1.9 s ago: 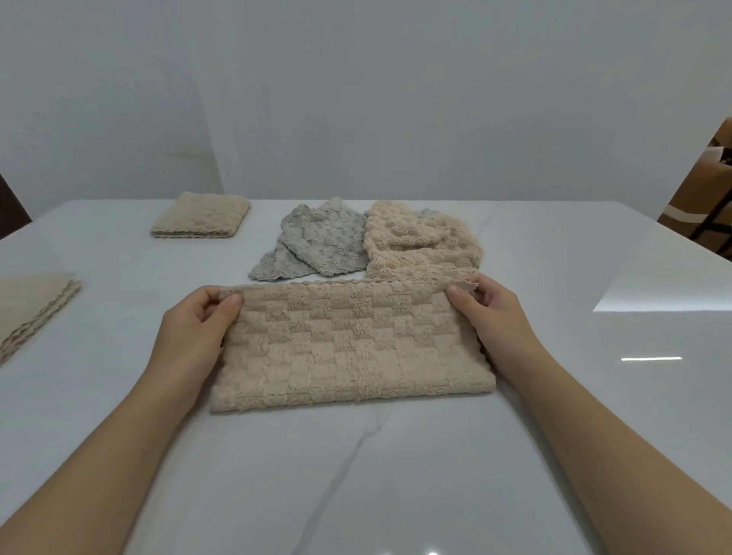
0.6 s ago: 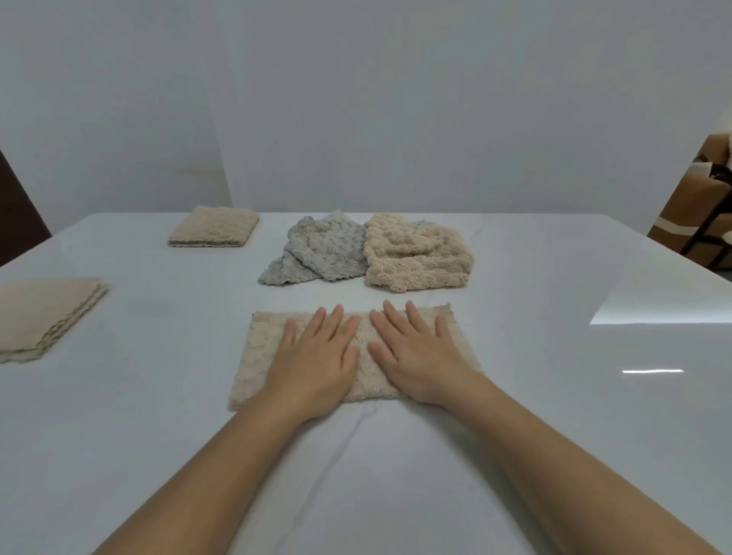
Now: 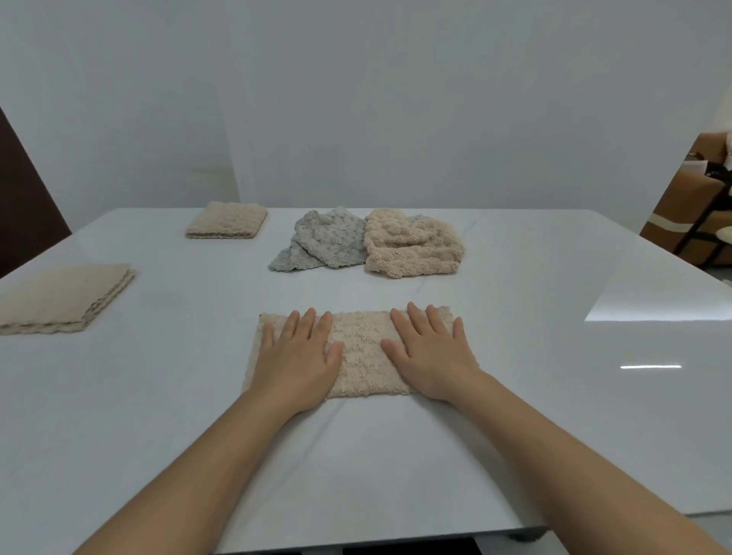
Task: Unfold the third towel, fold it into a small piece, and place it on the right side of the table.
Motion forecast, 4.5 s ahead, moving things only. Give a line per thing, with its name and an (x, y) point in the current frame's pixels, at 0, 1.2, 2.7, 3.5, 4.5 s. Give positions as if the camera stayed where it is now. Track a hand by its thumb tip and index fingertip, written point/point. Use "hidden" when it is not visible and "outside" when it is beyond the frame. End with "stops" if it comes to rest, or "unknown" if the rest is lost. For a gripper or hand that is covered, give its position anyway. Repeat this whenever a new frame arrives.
beige checkered towel: (364, 354) (367, 364) (355, 363) (379, 363) (360, 363)
left hand: (336, 338)/(326, 307) (328, 345)/(320, 311) (278, 346)/(254, 317) (312, 329)/(293, 292) (300, 331)/(280, 349)
right hand: (386, 338)/(395, 307) (355, 347)/(357, 315) (322, 331)/(325, 299) (450, 326)/(454, 293) (364, 358)/(369, 321)

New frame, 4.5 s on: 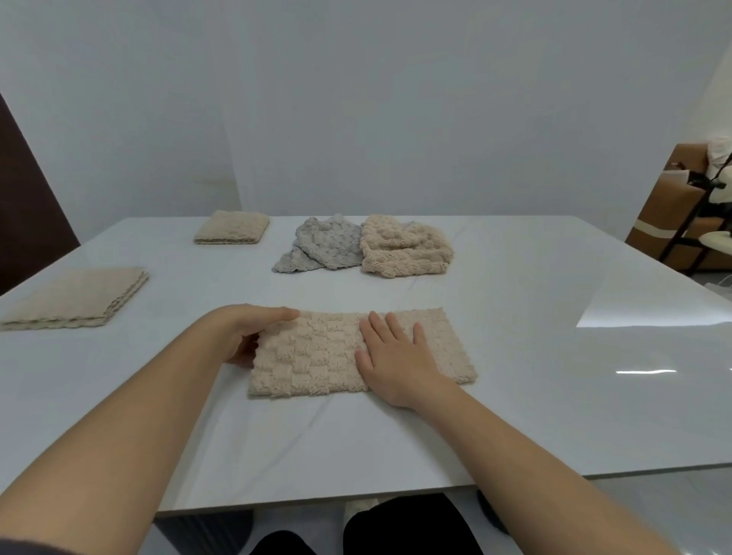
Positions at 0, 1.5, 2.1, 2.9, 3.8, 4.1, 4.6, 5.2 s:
beige checkered towel: (357, 351) (403, 348) (390, 358) (360, 338) (366, 338) stops
left hand: (303, 322)/(284, 340) (389, 333)/(381, 304) (354, 341)/(347, 340) (325, 317)/(301, 312) (371, 318)/(366, 294) (372, 317)/(367, 295) (372, 315)/(363, 287) (358, 330)/(349, 301)
right hand: (360, 345)/(365, 314) (422, 324)/(438, 290) (405, 311)/(409, 282) (369, 301)/(371, 282) (395, 346)/(403, 350) (391, 343)/(393, 347) (427, 340)/(421, 343) (377, 336)/(388, 308)

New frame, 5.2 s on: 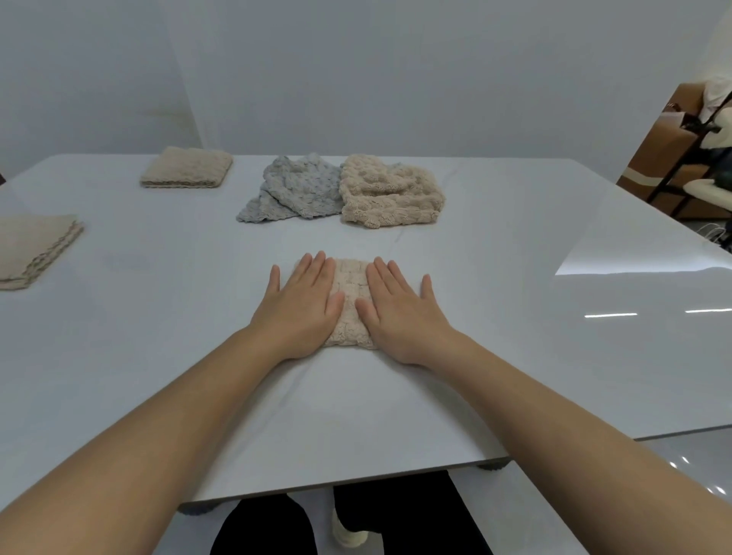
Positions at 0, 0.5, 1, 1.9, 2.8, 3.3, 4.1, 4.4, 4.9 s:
beige checkered towel: (347, 303) (346, 302) (346, 302) (343, 306) (436, 228) (491, 212) (487, 191) (473, 176) (464, 168)
left hand: (338, 289)/(328, 255) (344, 294)/(336, 250) (335, 292)/(322, 254) (335, 293)/(311, 257) (415, 201)/(419, 205) (467, 205)/(461, 200) (484, 207)/(478, 183) (472, 188)/(466, 167) (461, 184)/(452, 163)
right hand: (360, 296)/(372, 263) (368, 276)/(370, 266) (344, 277)/(352, 252) (349, 289)/(352, 256) (453, 223)/(446, 231) (511, 210)/(508, 213) (514, 189)/(522, 178) (504, 173)/(507, 161) (473, 176)/(473, 163)

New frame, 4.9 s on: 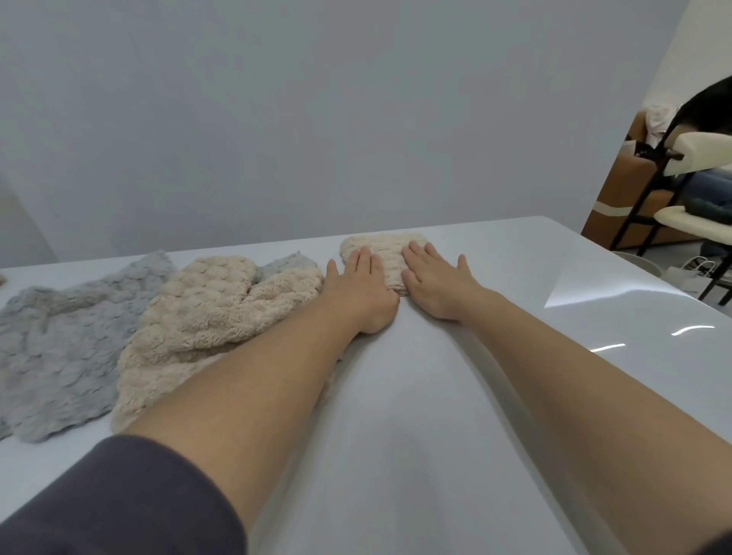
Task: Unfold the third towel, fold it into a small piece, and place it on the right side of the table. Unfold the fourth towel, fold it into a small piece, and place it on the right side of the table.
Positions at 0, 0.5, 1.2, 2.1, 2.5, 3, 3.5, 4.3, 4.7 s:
beige bubble-textured towel: (217, 326) (217, 326) (173, 468) outside outside outside outside outside outside
left hand: (388, 285)/(373, 249) (330, 271)/(328, 244) (186, 444)/(144, 450) outside unknown
right hand: (407, 268)/(408, 244) (395, 276)/(386, 245) (266, 406)/(257, 395) (301, 372)/(259, 425) (286, 99)/(222, 68) outside unknown

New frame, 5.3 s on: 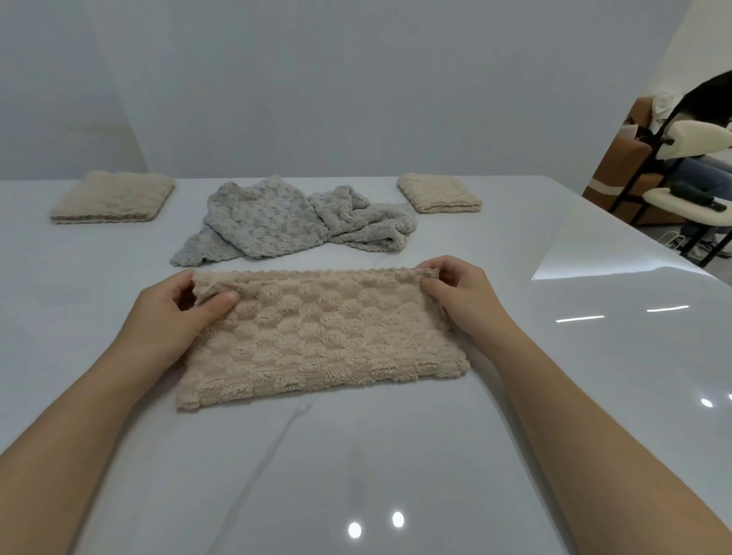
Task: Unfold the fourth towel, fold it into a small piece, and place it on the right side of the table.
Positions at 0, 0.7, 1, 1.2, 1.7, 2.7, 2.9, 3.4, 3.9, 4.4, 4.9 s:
beige bubble-textured towel: (323, 332) (319, 325) (326, 327) (335, 337) (340, 332) (326, 333) (326, 333) (324, 333) (329, 337) (330, 369) (337, 369)
left hand: (236, 293)/(233, 288) (208, 273)/(225, 290) (209, 269)/(221, 280) (229, 290)/(217, 317) (279, 291)/(273, 260) (289, 321)/(272, 282) (289, 320)/(272, 282) (288, 320)/(271, 281) (301, 335)/(287, 290) (306, 353)/(300, 308) (290, 348)/(279, 305)
right hand: (422, 283)/(415, 273) (431, 273)/(423, 264) (434, 270)/(429, 266) (439, 275)/(429, 274) (420, 273)/(426, 257) (346, 315)/(345, 280) (347, 316)/(343, 281) (344, 317)/(343, 283) (344, 323)/(342, 286) (323, 353)/(319, 309) (327, 354)/(324, 308)

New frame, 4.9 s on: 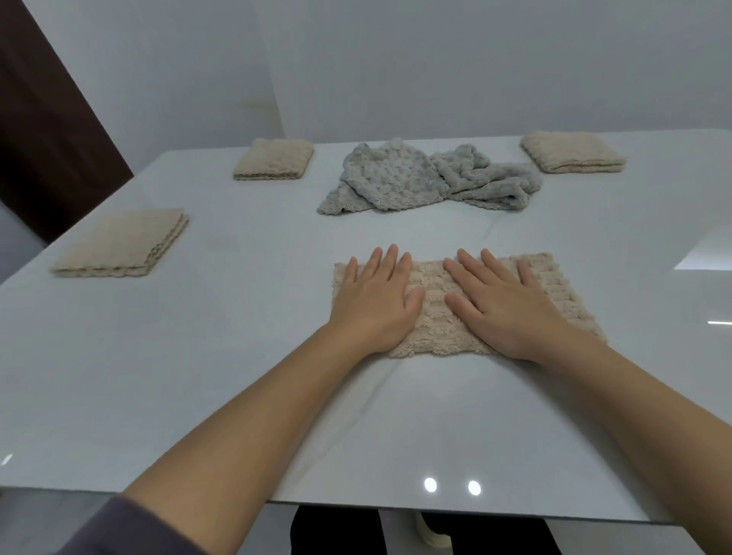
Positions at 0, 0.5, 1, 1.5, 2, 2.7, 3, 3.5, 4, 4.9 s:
beige bubble-textured towel: (455, 307) (457, 305) (452, 306) (423, 306) (482, 298) (482, 305) (472, 307) (462, 313) (397, 304) (394, 301)
left hand: (417, 283)/(407, 248) (406, 285)/(398, 249) (365, 280)/(348, 271) (331, 254)/(322, 270) (435, 220)/(447, 229) (440, 250)/(435, 229) (430, 273)/(433, 252) (420, 298)/(401, 301) (357, 295)/(342, 294) (404, 275)/(393, 245)
right hand: (449, 291)/(446, 254) (449, 287)/(447, 252) (442, 285)/(443, 248) (395, 297)/(401, 262) (486, 240)/(463, 258) (502, 264)/(518, 234) (474, 285)/(491, 238) (448, 274)/(448, 256) (391, 254)/(381, 239) (425, 308)/(412, 303)

